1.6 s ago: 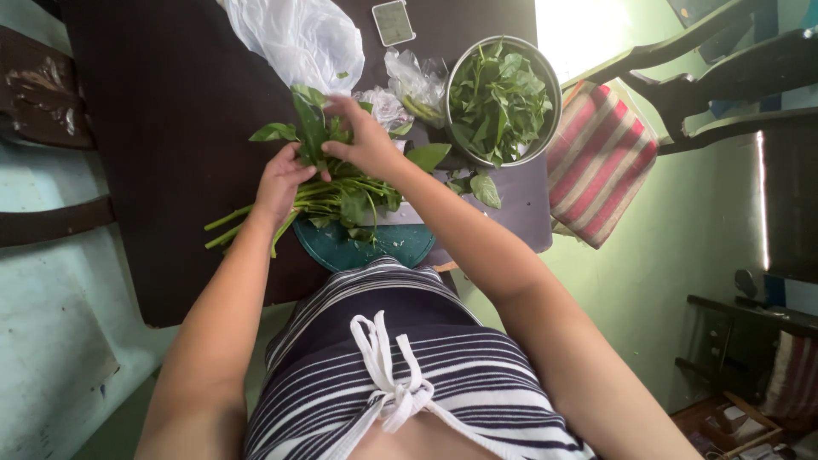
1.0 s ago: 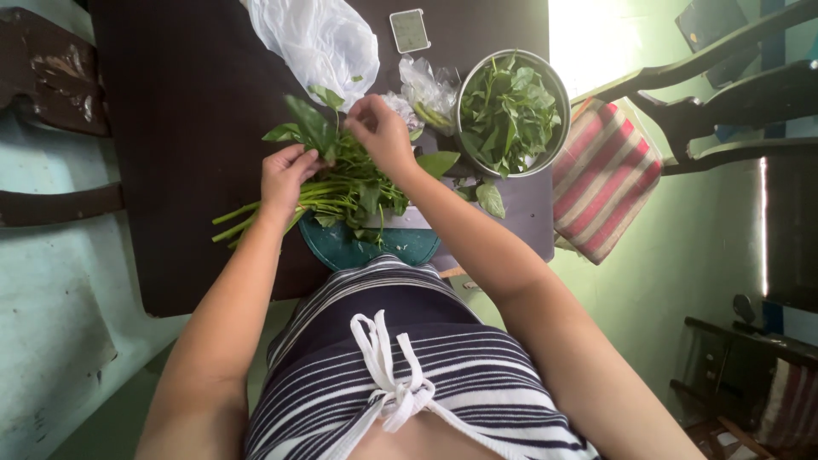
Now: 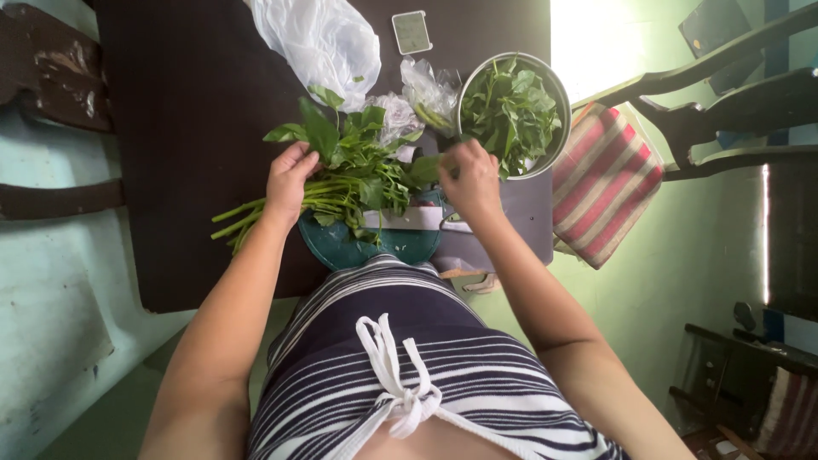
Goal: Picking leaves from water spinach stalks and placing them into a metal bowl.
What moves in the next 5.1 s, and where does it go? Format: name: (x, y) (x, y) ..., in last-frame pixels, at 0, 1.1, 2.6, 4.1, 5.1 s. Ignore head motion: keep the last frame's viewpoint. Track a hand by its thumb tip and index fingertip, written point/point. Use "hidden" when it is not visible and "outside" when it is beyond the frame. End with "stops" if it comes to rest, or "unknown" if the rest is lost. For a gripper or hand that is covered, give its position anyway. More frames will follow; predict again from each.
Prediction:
bunch of water spinach: (335, 181) (325, 180) (349, 170) (354, 173) (339, 171)
left hand: (316, 153)/(323, 152) (327, 175)/(314, 139) (390, 205)/(398, 196) (365, 171)/(365, 168) (320, 155)/(325, 146)
right hand: (444, 170)/(445, 162) (316, 153)/(322, 146) (394, 180)/(394, 177) (408, 149)/(414, 149) (418, 182)/(416, 167)

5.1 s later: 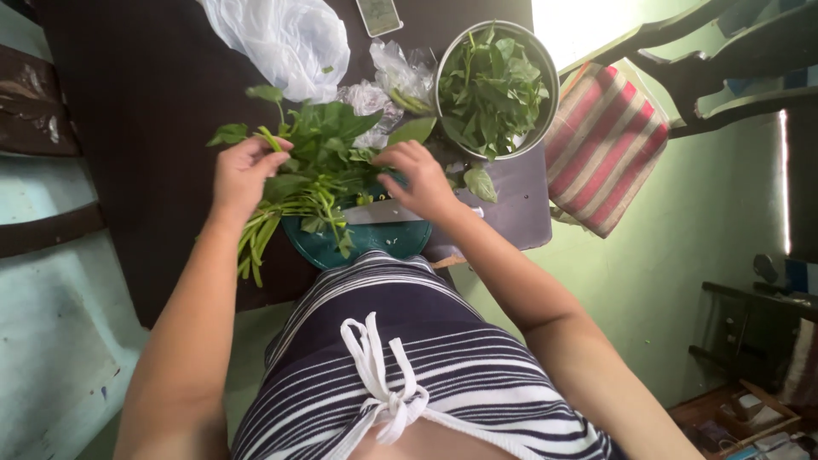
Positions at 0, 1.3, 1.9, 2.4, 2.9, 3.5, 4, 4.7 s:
bunch of water spinach: (307, 172) (212, 164) (212, 156) (218, 156) (224, 160) (235, 158) (248, 154) (240, 153)
small water spinach leaf: hidden hidden hidden hidden hidden (259, 132) (328, 136) hidden
left hand: (284, 158)/(288, 148) (135, 157)/(142, 140) (119, 137)/(130, 120) (149, 127)/(162, 113) (166, 133)/(179, 119) (166, 135)/(178, 120) (164, 133)/(177, 120) (138, 131)/(156, 120)
right hand: (385, 175)/(380, 159) (258, 132)/(266, 139) (275, 166)/(267, 136) (242, 159)/(227, 132) (248, 139)/(253, 132) (243, 102)/(242, 105) (350, 107)/(341, 108) (452, 88)/(457, 64)

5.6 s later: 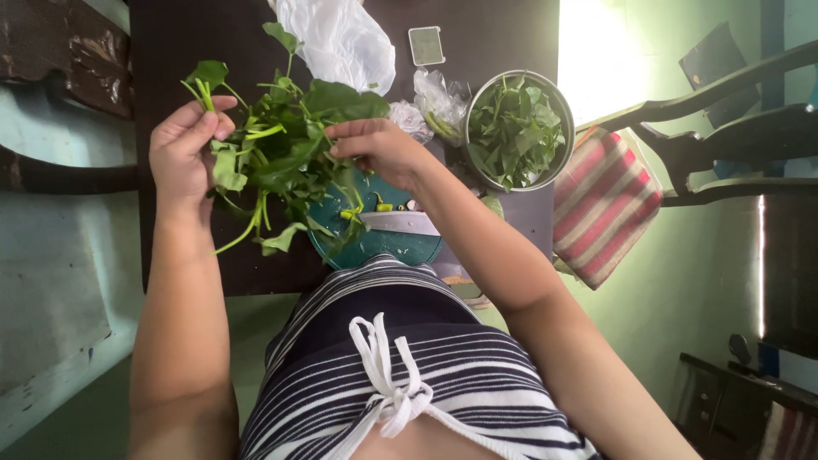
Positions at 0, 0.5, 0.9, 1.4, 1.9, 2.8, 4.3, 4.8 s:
left hand: (214, 113)/(230, 103) (216, 113)/(232, 103) (216, 114)/(230, 104) (217, 117)/(232, 107) (207, 119)/(221, 108) (209, 119)/(222, 107) (230, 122)/(243, 111) (238, 122)/(251, 112)
right hand: (337, 150)/(326, 135) (362, 155)/(352, 142) (378, 158)/(363, 158) (375, 177)/(364, 156) (375, 183)/(362, 168) (347, 165)/(347, 162) (317, 138)/(319, 132) (309, 139)/(309, 126)

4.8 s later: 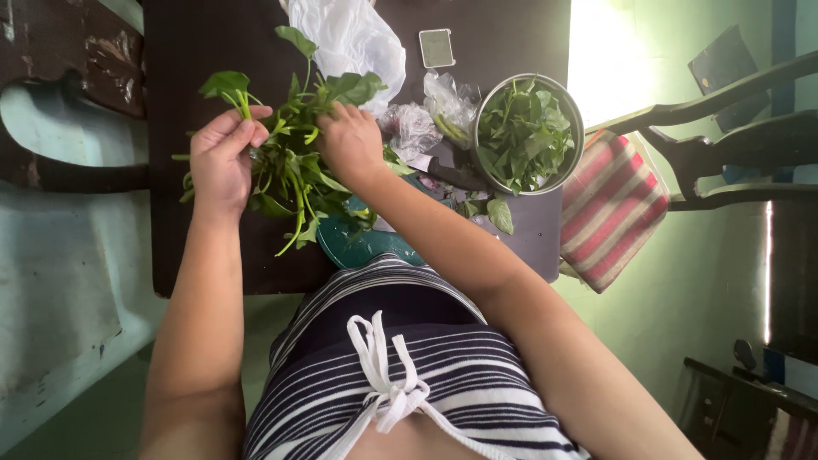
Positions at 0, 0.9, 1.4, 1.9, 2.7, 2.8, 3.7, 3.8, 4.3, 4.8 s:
bunch of water spinach: (294, 156) (289, 141) (299, 155) (295, 152) (295, 163) (298, 163) (278, 140) (281, 139) (288, 133) (279, 134)
left hand: (253, 121)/(266, 111) (233, 97)/(235, 88) (270, 111)/(272, 110) (272, 105)/(270, 112) (273, 115)/(269, 120) (274, 117)/(270, 121) (157, 55)/(199, 86) (165, 55)/(206, 84) (178, 67)/(223, 100) (159, 73)/(208, 111)
right hand: (321, 139)/(322, 126) (385, 108)/(375, 102) (296, 119)/(294, 114) (329, 129)/(329, 121) (289, 124)/(291, 115) (303, 121)/(300, 114) (369, 167)/(366, 156) (344, 163)/(344, 153) (340, 146)/(343, 136) (336, 141)/(339, 137)

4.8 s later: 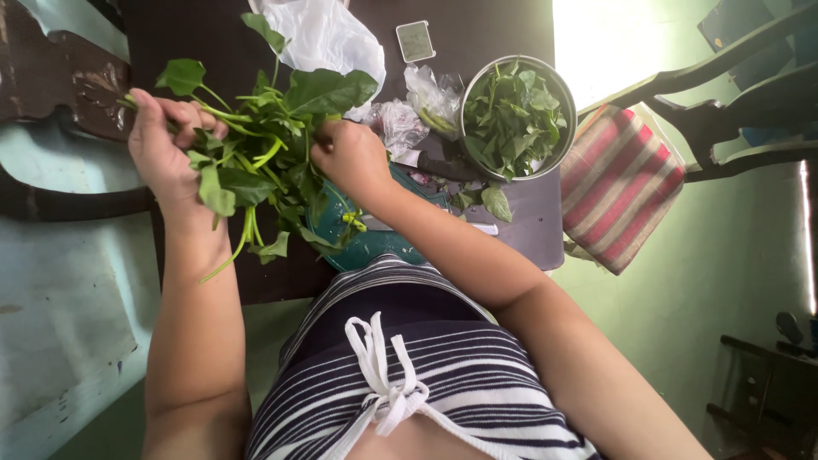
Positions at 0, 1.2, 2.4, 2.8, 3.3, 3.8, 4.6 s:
bunch of water spinach: (258, 147) (256, 171) (218, 147) (233, 150) (217, 122) (229, 110) (238, 123)
left hand: (131, 100)/(185, 131) (97, 122)/(156, 156) outside/(59, 128) (31, 90)/(85, 118) (29, 110)/(101, 83) (289, 204)/(254, 153) (295, 203)/(275, 172)
right hand: (318, 147)/(321, 144) (347, 202)/(342, 189) (341, 209)/(333, 192) (298, 156)/(289, 136) (282, 157)/(281, 137) (268, 174)/(284, 150) (310, 128)/(291, 113)

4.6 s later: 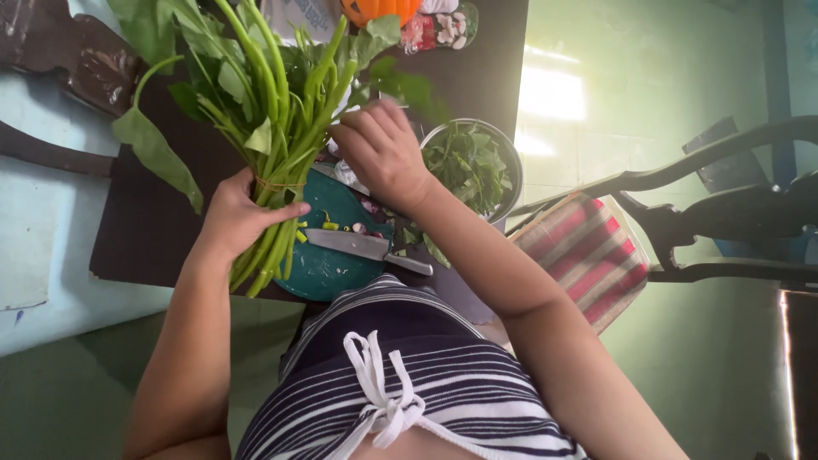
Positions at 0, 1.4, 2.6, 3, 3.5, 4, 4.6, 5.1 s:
bunch of water spinach: (268, 128) (271, 125) (271, 120) (269, 116) (254, 118) (238, 109) (248, 128) (271, 142)
large water spinach leaf: hidden hidden hidden hidden hidden hidden (272, 112) (312, 189)
left hand: (304, 210)/(289, 179) (304, 209)/(274, 165) (310, 197)/(287, 166) (316, 196)/(290, 159) (308, 192)/(266, 161) (268, 187)/(222, 155) (228, 181)/(209, 155) (257, 177)/(224, 153)
right hand: (342, 143)/(332, 126) (346, 188)/(325, 172) (317, 189)/(314, 175) (311, 185)/(301, 170) (427, 185)/(417, 184) (462, 176)/(467, 171) (419, 163)/(412, 154) (357, 162)/(354, 136)

